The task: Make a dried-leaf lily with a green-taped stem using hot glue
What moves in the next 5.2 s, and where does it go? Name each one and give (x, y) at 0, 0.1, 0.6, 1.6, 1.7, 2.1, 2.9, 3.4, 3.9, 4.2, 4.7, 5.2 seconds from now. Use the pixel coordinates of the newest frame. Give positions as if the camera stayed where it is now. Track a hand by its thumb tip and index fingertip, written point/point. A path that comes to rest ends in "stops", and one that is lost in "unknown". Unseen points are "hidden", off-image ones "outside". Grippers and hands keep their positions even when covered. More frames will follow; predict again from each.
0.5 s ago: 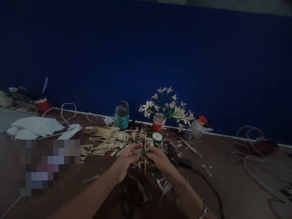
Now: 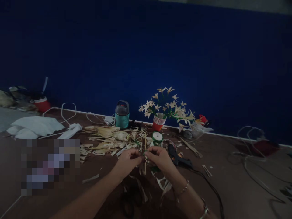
dried-leaf lily with green-taped stem: (143, 156) (143, 156) (143, 155) (142, 158) (142, 158) (142, 158) (138, 153) (137, 151) (129, 146) (129, 147) (136, 158) (139, 163)
black scissors: (130, 196) (130, 196) (130, 196) (130, 196) (130, 196) (130, 196) (130, 196) (141, 189) (154, 181) (156, 171) (153, 175) (147, 174)
left hand: (146, 157)/(142, 159) (145, 155)/(142, 160) (144, 154)/(142, 159) (146, 158)/(141, 160) (147, 157)/(144, 158) (145, 157)/(145, 160) (135, 151)/(136, 155) (135, 147)/(133, 146) (128, 140)/(127, 139) (126, 143)/(124, 143) (132, 153)/(128, 152) (136, 157)/(130, 153)
right hand: (144, 152)/(147, 155) (145, 152)/(146, 155) (146, 151)/(147, 155) (143, 153)/(146, 157) (144, 154)/(147, 156) (144, 155)/(146, 157) (148, 155)/(143, 152) (138, 203)/(131, 188) (151, 189)/(144, 174) (151, 178)/(149, 169) (149, 186)/(145, 171) (141, 182)/(136, 167)

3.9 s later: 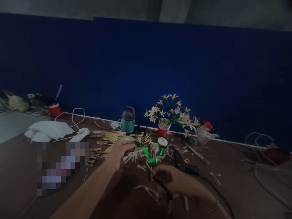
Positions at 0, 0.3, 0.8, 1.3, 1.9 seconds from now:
dried-leaf lily with green-taped stem: (136, 151) (136, 152) (143, 163) (147, 167) (147, 168)
black scissors: (163, 186) (164, 176) (161, 179) (155, 177) (155, 177)
left hand: (135, 145)/(134, 144) (133, 148)/(131, 148) (140, 157)/(136, 156) (144, 161)/(137, 158) (143, 160)/(136, 156)
right hand: (160, 193)/(152, 178) (160, 183)/(156, 174) (157, 191)/(152, 176) (150, 186)/(144, 172) (150, 188)/(145, 177)

